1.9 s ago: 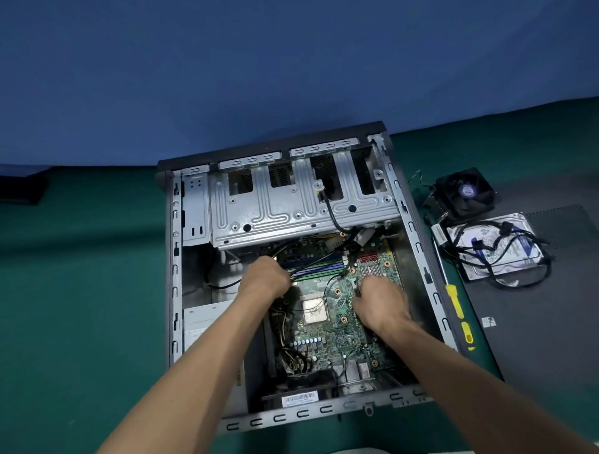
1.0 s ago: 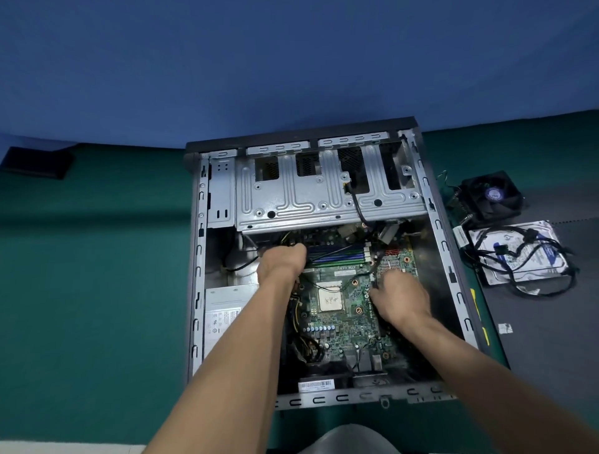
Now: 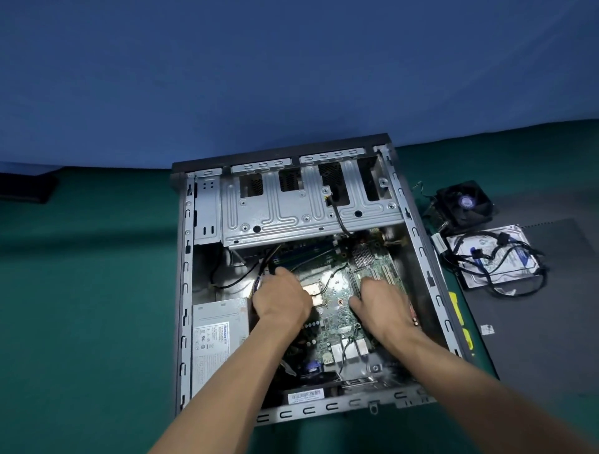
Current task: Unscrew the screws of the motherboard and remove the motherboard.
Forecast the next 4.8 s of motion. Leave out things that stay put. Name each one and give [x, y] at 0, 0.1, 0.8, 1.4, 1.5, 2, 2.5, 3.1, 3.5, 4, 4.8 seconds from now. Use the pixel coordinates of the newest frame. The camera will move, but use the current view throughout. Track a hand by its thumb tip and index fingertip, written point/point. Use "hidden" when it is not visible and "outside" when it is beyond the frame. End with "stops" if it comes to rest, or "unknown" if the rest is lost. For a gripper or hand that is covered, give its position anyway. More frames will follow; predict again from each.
green motherboard: [332, 301] [332, 299] [352, 303] [339, 302] [335, 300] [335, 298] [334, 296] [333, 293] [339, 288] [335, 283] [349, 285]
black and yellow power cable: [294, 358] [294, 358] [294, 358] [268, 301] [269, 303] [278, 346] [282, 354] [263, 296] [258, 308] [256, 318] [283, 329]
left hand: [292, 288]/[279, 278] [295, 278]/[284, 273] [329, 300]/[339, 292] [315, 318]/[328, 322] [317, 318]/[325, 320] [300, 314]/[303, 323] [305, 335]/[288, 335] [291, 326]/[286, 325] [296, 328]/[287, 327] [295, 327]/[284, 323] [292, 304]/[286, 309]
right hand: [356, 296]/[363, 307] [357, 295]/[361, 305] [368, 314]/[360, 312] [364, 317]/[354, 320] [360, 322]/[350, 324] [328, 333]/[340, 340] [336, 338]/[338, 319] [338, 359]/[332, 328] [324, 355]/[314, 300] [319, 357]/[309, 291] [325, 354]/[310, 295]

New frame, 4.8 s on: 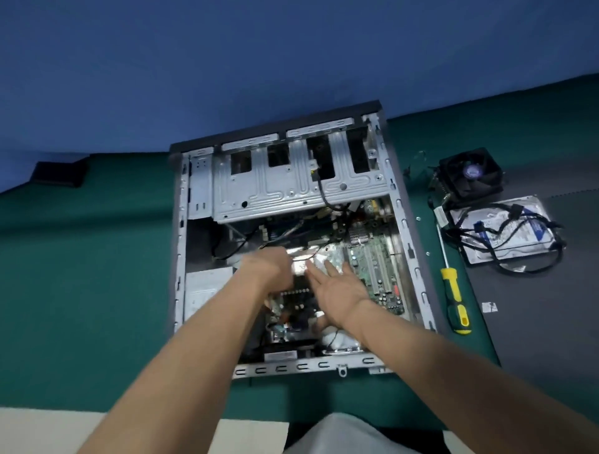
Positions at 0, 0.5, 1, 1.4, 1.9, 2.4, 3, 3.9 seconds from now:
green motherboard: [342, 260] [337, 259] [337, 259] [329, 262] [323, 265] [316, 247] [300, 258] [277, 255]
black and yellow power cable: [271, 300] [249, 284] [249, 298] [250, 274] stops
left hand: [281, 277]/[277, 282] [298, 298]/[287, 310] [283, 310]/[280, 301] [304, 289]/[290, 299] [288, 297]/[280, 298] [287, 282]/[287, 281] [246, 279]/[250, 270] [223, 266]/[213, 236]
right hand: [315, 325]/[304, 269] [311, 326]/[303, 266] [320, 315]/[303, 265] [316, 322]/[313, 283] [317, 303]/[314, 285] [305, 278]/[311, 253] [310, 277]/[306, 249] [277, 276]/[282, 242]

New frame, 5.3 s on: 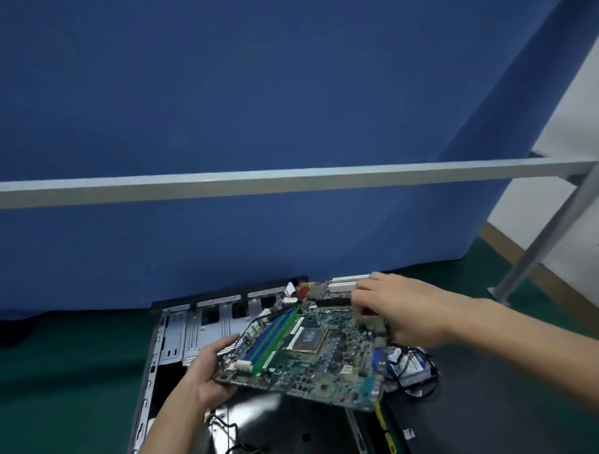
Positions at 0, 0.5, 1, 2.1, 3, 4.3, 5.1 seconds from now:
green motherboard: [309, 346] [355, 362] [365, 363] [363, 366] [370, 367] [364, 370] [355, 368]
left hand: [247, 339]/[254, 346] [298, 346]/[286, 360] [305, 351]/[303, 334] [299, 301]/[283, 301] [307, 293]/[301, 311] [294, 293]/[290, 311] [224, 323]/[216, 332]
right hand: [384, 318]/[360, 316] [425, 333]/[396, 334] [418, 339]/[395, 342] [420, 342]/[397, 340] [428, 350]/[411, 350] [421, 349]/[401, 351] [419, 342]/[387, 342]

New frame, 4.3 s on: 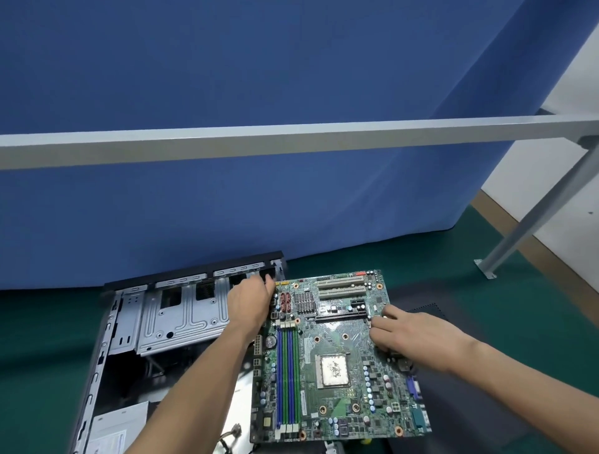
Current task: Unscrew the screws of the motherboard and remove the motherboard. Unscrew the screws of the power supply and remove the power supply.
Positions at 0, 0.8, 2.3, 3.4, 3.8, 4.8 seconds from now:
green motherboard: [335, 358] [329, 352] [406, 352] [446, 342] [446, 337] [439, 342]
left hand: [264, 272]/[260, 292] [181, 309]/[173, 318] [392, 319]/[378, 330] [386, 371]/[390, 388] [354, 409]/[362, 421] [339, 403]/[344, 428]
right hand: [399, 335]/[377, 338] [398, 327]/[363, 327] [470, 353]/[448, 336] [425, 405]/[422, 364] [407, 368]/[411, 348] [371, 438]/[379, 449]

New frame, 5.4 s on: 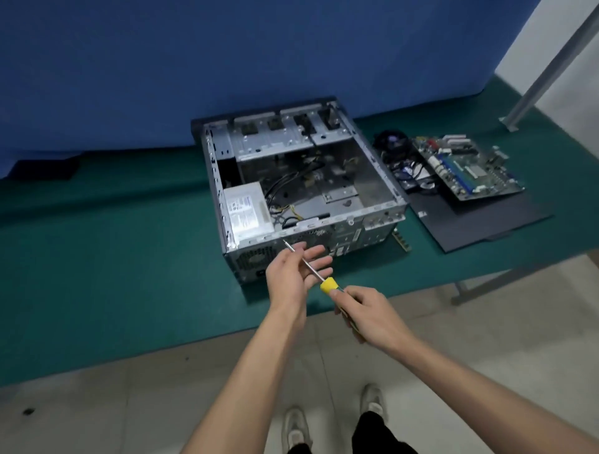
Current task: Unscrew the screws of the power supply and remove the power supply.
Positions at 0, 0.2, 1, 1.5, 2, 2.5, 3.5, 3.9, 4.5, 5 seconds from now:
yellow and green screwdriver: [329, 286] [314, 305] [304, 303] [299, 300] [292, 300] [293, 302] [293, 301] [293, 304] [301, 301] [335, 293]
left hand: [301, 251]/[307, 247] [284, 267]/[288, 260] [283, 259]/[278, 248] [282, 254]/[283, 249] [284, 255]/[295, 265] [281, 253]/[297, 263] [286, 262]/[298, 272] [282, 262]/[291, 272] [285, 245]/[288, 250] [282, 244]/[294, 248]
right hand: [329, 289]/[339, 316] [314, 308]/[319, 334] [307, 300]/[302, 331] [301, 299]/[291, 328] [294, 295]/[282, 313] [290, 312]/[278, 335] [286, 306]/[283, 330] [294, 306]/[284, 327] [292, 313]/[305, 318] [338, 303]/[346, 299]

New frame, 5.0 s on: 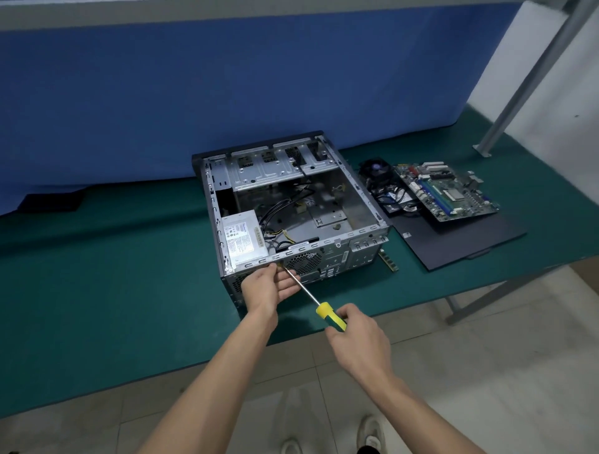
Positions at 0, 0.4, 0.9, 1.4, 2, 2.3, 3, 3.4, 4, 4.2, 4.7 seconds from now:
yellow and green screwdriver: [325, 311] [398, 231] [433, 197] [389, 198] [356, 194] [389, 181] [300, 272] [263, 337] [256, 334] stops
left hand: [275, 267]/[286, 270] [357, 232]/[349, 238] [413, 198]/[403, 202] [362, 185]/[363, 191] [361, 189]/[362, 194] [367, 179]/[368, 189] [264, 241]/[287, 245] [249, 289]/[255, 287] [247, 288]/[248, 281] [246, 287]/[248, 281] [243, 284]/[246, 282]
right hand: [327, 320]/[335, 316] [369, 229]/[372, 242] [413, 201]/[413, 205] [378, 201]/[379, 204] [354, 197]/[355, 200] [382, 183]/[377, 184] [299, 266]/[290, 285] [261, 329]/[255, 352] [257, 327]/[247, 349] [258, 327]/[247, 348] [257, 322]/[240, 347]

